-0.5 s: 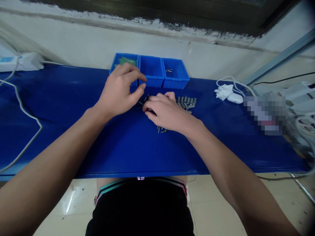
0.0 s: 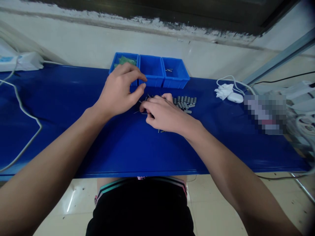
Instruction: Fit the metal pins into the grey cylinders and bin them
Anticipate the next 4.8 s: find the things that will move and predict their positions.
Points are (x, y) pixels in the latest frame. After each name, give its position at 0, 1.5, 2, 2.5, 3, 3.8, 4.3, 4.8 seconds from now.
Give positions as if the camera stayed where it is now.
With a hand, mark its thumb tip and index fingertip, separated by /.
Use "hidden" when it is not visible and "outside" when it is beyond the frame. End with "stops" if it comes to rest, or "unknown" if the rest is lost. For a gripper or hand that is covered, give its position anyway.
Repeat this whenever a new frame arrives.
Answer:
thin metal pin: (138, 112) (138, 112) (142, 109) (142, 107) (144, 103) (149, 96) (149, 91) (148, 84)
left hand: (145, 83)/(146, 82) (145, 94)/(145, 93) (145, 113)/(143, 110) (144, 109)/(143, 106) (142, 107)/(144, 106) (146, 99)/(145, 97) (147, 90)/(148, 89) (147, 80)/(146, 79)
right hand: (150, 113)/(142, 114) (186, 65)/(190, 77) (184, 72)/(187, 79) (183, 72)/(185, 80) (177, 73)/(178, 80) (147, 92)/(148, 98) (145, 96)/(146, 100) (149, 85)/(153, 92)

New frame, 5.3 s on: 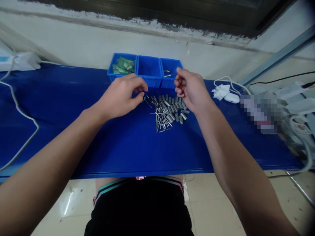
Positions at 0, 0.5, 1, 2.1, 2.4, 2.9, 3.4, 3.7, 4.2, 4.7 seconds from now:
thin metal pin: hidden hidden hidden (145, 85) (145, 84) (148, 80) (150, 81) (149, 81) (149, 83) (149, 84)
left hand: (144, 94)/(146, 92) (143, 104)/(146, 105) (140, 102)/(145, 103) (143, 84)/(144, 83) (145, 81)/(142, 81) (146, 78)/(140, 77) (150, 83)/(145, 72) (145, 85)/(146, 73) (144, 86)/(141, 74) (145, 87)/(141, 75)
right hand: (173, 64)/(177, 79) (177, 72)/(178, 81) (172, 75)/(171, 82) (147, 97)/(145, 94) (148, 93)/(145, 94) (151, 82)/(151, 89) (154, 79)/(151, 82) (155, 78)/(151, 81) (153, 80)/(152, 85) (154, 81)/(154, 86)

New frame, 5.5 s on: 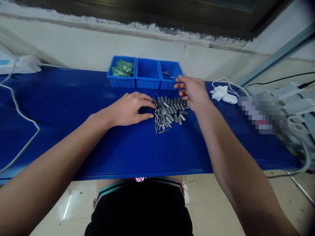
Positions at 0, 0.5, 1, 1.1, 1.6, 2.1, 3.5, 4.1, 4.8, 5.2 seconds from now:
thin metal pin: hidden hidden hidden hidden hidden hidden hidden hidden (148, 101) (148, 91)
left hand: (153, 115)/(156, 109) (159, 125)/(161, 110) (160, 129)/(162, 124) (160, 128)/(162, 124) (158, 124)/(158, 122) (151, 116)/(150, 111) (141, 110)/(146, 113) (144, 111)/(147, 111) (145, 102)/(145, 104) (144, 95)/(144, 98)
right hand: (178, 76)/(176, 81) (168, 83)/(167, 89) (162, 88)/(161, 92) (161, 91)/(161, 95) (158, 97)/(157, 101) (156, 99)/(156, 103) (151, 112)/(156, 112) (152, 112)/(158, 112) (150, 102)/(149, 102) (149, 91)/(150, 87)

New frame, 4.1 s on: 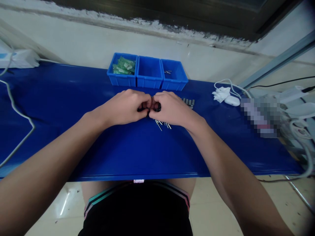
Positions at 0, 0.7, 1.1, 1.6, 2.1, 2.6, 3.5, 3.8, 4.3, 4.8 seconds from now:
thin metal pin: hidden (149, 100) (150, 90) (151, 86) (183, 74) (180, 79) hidden hidden hidden hidden
thin metal pin: hidden hidden hidden hidden hidden hidden hidden hidden (149, 102) (151, 95)
left hand: (144, 111)/(147, 111) (146, 101)/(146, 103) (145, 94)/(145, 97) (143, 89)/(144, 94) (155, 115)/(155, 111) (150, 111)/(152, 108) (143, 110)/(148, 108) (142, 110)/(147, 109) (145, 104)/(150, 101) (146, 94)/(144, 96)
right hand: (153, 112)/(159, 112) (151, 101)/(150, 102) (151, 90)/(151, 86) (154, 79)/(158, 84) (184, 69)/(186, 82) (179, 69)/(181, 83) (156, 98)/(155, 99) (150, 113)/(152, 112) (152, 102)/(152, 104) (154, 96)/(149, 89)

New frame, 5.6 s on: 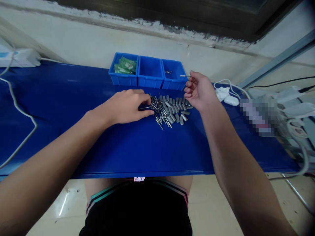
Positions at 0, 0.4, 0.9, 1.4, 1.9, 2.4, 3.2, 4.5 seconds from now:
thin metal pin: hidden hidden (147, 107) (147, 106) (147, 105) hidden hidden (177, 78)
left hand: (153, 112)/(149, 106) (151, 106)/(151, 101) (143, 103)/(149, 103) (140, 105)/(146, 104) (140, 105)/(143, 103) (142, 106)/(146, 102) (141, 108)/(146, 104) (145, 100)/(152, 98)
right hand: (189, 69)/(191, 79) (182, 70)/(183, 78) (159, 91)/(159, 91) (150, 106)/(149, 106) (151, 106)/(150, 107) (148, 108)/(150, 109) (147, 110)/(151, 112) (178, 72)/(178, 78)

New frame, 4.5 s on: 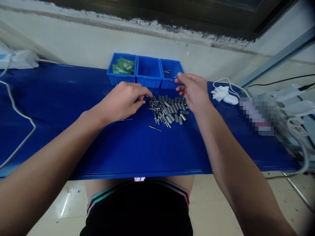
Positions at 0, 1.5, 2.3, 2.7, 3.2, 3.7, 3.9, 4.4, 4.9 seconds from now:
thin metal pin: hidden hidden hidden (151, 94) (151, 91) (151, 88) stops
left hand: (143, 100)/(150, 98) (136, 118)/(140, 116) (141, 103)/(143, 104) (147, 95)/(148, 96) (147, 95)/(147, 98) (146, 88)/(144, 91) (146, 88)/(146, 90) (146, 86)/(146, 88) (144, 85)/(143, 91)
right hand: (176, 72)/(177, 77) (149, 120)/(153, 121) (152, 110)/(150, 109) (153, 92)/(152, 90) (148, 88)/(155, 87) (150, 87)/(149, 86) (150, 86)/(151, 84) (152, 90)/(153, 86) (152, 90)/(157, 88)

